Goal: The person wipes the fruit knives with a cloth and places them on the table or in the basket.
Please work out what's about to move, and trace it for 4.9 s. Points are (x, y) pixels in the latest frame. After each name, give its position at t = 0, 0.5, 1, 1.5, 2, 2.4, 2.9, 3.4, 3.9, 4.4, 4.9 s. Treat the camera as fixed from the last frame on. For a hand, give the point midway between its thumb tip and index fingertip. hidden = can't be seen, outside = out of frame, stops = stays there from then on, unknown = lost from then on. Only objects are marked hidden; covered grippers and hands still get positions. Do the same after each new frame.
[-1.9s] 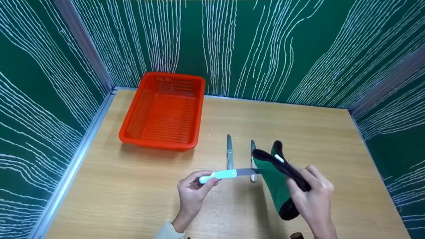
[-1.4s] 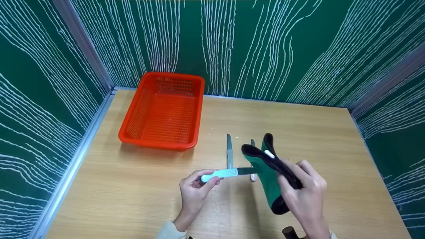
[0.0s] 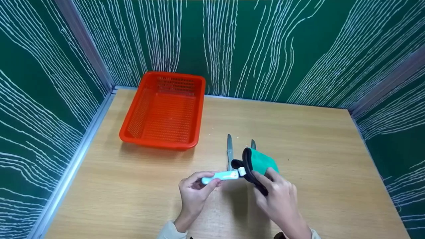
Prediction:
light blue-handled fruit knife: (232, 175) (229, 175) (230, 177) (228, 176) (223, 165) (212, 156) (197, 146) (183, 137) (170, 128) (158, 119) (155, 115)
green cloth with black trim: (257, 167) (263, 181) (268, 186) (272, 187) (278, 189) (281, 191) stops
left hand: (225, 177) (222, 177) (221, 177) (220, 178) (215, 173) (208, 167) (195, 157) (183, 147) (174, 138) (163, 127) (163, 118)
right hand: (264, 178) (275, 178) (280, 180) (287, 178) (292, 179) (296, 181) stops

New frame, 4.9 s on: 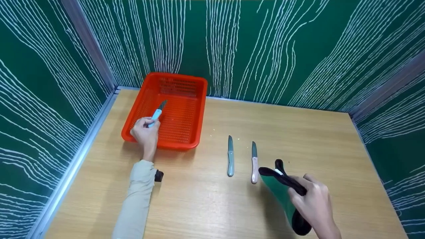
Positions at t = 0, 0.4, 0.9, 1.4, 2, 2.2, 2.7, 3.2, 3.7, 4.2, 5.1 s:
light blue-handled fruit knife: (157, 114) (155, 115) (156, 118) (156, 122) (160, 124) (161, 124) (165, 125) stops
green cloth with black trim: (284, 193) (284, 192) (287, 194) (296, 192) (296, 191) (297, 191) (297, 191) (298, 191) (298, 191) (299, 191) (301, 188)
left hand: (165, 119) (164, 116) (162, 118) (164, 121) (166, 125) (165, 124) (167, 118) (173, 112) (182, 110) (189, 114) (208, 127)
right hand: (298, 182) (298, 182) (303, 183) (315, 180) (316, 182) (318, 181) (319, 181) (320, 180) (320, 182) (320, 182) (323, 179)

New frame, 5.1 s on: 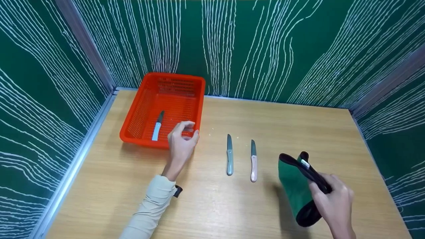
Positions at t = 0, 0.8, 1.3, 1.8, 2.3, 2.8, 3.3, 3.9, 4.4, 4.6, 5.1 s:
left hand: (206, 126) (216, 137) (221, 144) (224, 150) (227, 154) (232, 157) (236, 161) (241, 162) (241, 161) (239, 159) (235, 161)

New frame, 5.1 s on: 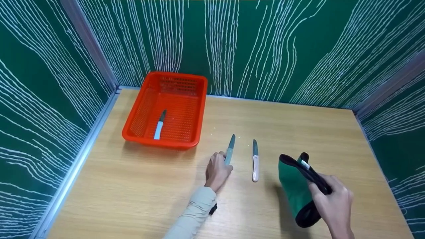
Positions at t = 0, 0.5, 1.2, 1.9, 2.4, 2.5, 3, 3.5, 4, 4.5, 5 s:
grey-green-handled fruit knife: (229, 153) (227, 152) (226, 151) (224, 150) (226, 154) (226, 155) (234, 161) (239, 167) (241, 174) (239, 179) (240, 180)
green cloth with black trim: (299, 187) (300, 188) (300, 187) (300, 188) (299, 186) (300, 185) (297, 180) (294, 176) (283, 175) (268, 171) (263, 168)
left hand: (236, 160) (232, 159) (231, 156) (228, 152) (228, 155) (228, 157) (233, 164) (235, 171) (238, 177) (239, 183) (237, 186)
right hand: (321, 177) (320, 178) (321, 176) (321, 177) (320, 176) (320, 175) (320, 170) (315, 168) (300, 169) (266, 176) (265, 179)

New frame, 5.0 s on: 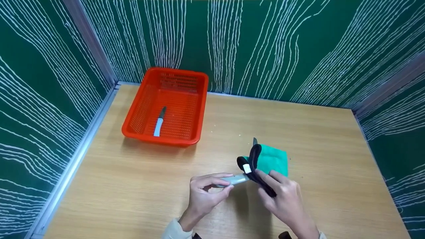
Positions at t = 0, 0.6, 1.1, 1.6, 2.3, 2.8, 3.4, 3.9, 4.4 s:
green cloth with black trim: (266, 166) (270, 167) (284, 181) (291, 178) (272, 174) (265, 168) (266, 167) (274, 184) (283, 182)
left hand: (239, 184) (235, 182) (232, 182) (233, 185) (237, 187) (237, 186) (233, 186) (230, 186) (229, 185)
right hand: (267, 177) (281, 173) (304, 173) (313, 174) (279, 176) (266, 182) (277, 178) (290, 174) (302, 174)

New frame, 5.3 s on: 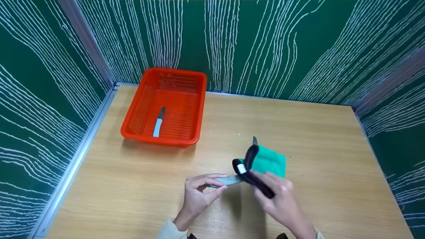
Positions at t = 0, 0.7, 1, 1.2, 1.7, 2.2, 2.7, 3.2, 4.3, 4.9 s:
green cloth with black trim: (262, 166) (263, 165) (268, 176) (273, 182) (283, 181) (280, 178) (266, 166) (266, 166) (275, 182) (279, 185)
left hand: (233, 184) (230, 184) (227, 181) (227, 180) (227, 178) (232, 182) (234, 182) (234, 183) (229, 181) (226, 179)
right hand: (262, 177) (269, 177) (279, 173) (286, 173) (300, 171) (299, 170) (267, 175) (267, 178) (291, 174) (295, 175)

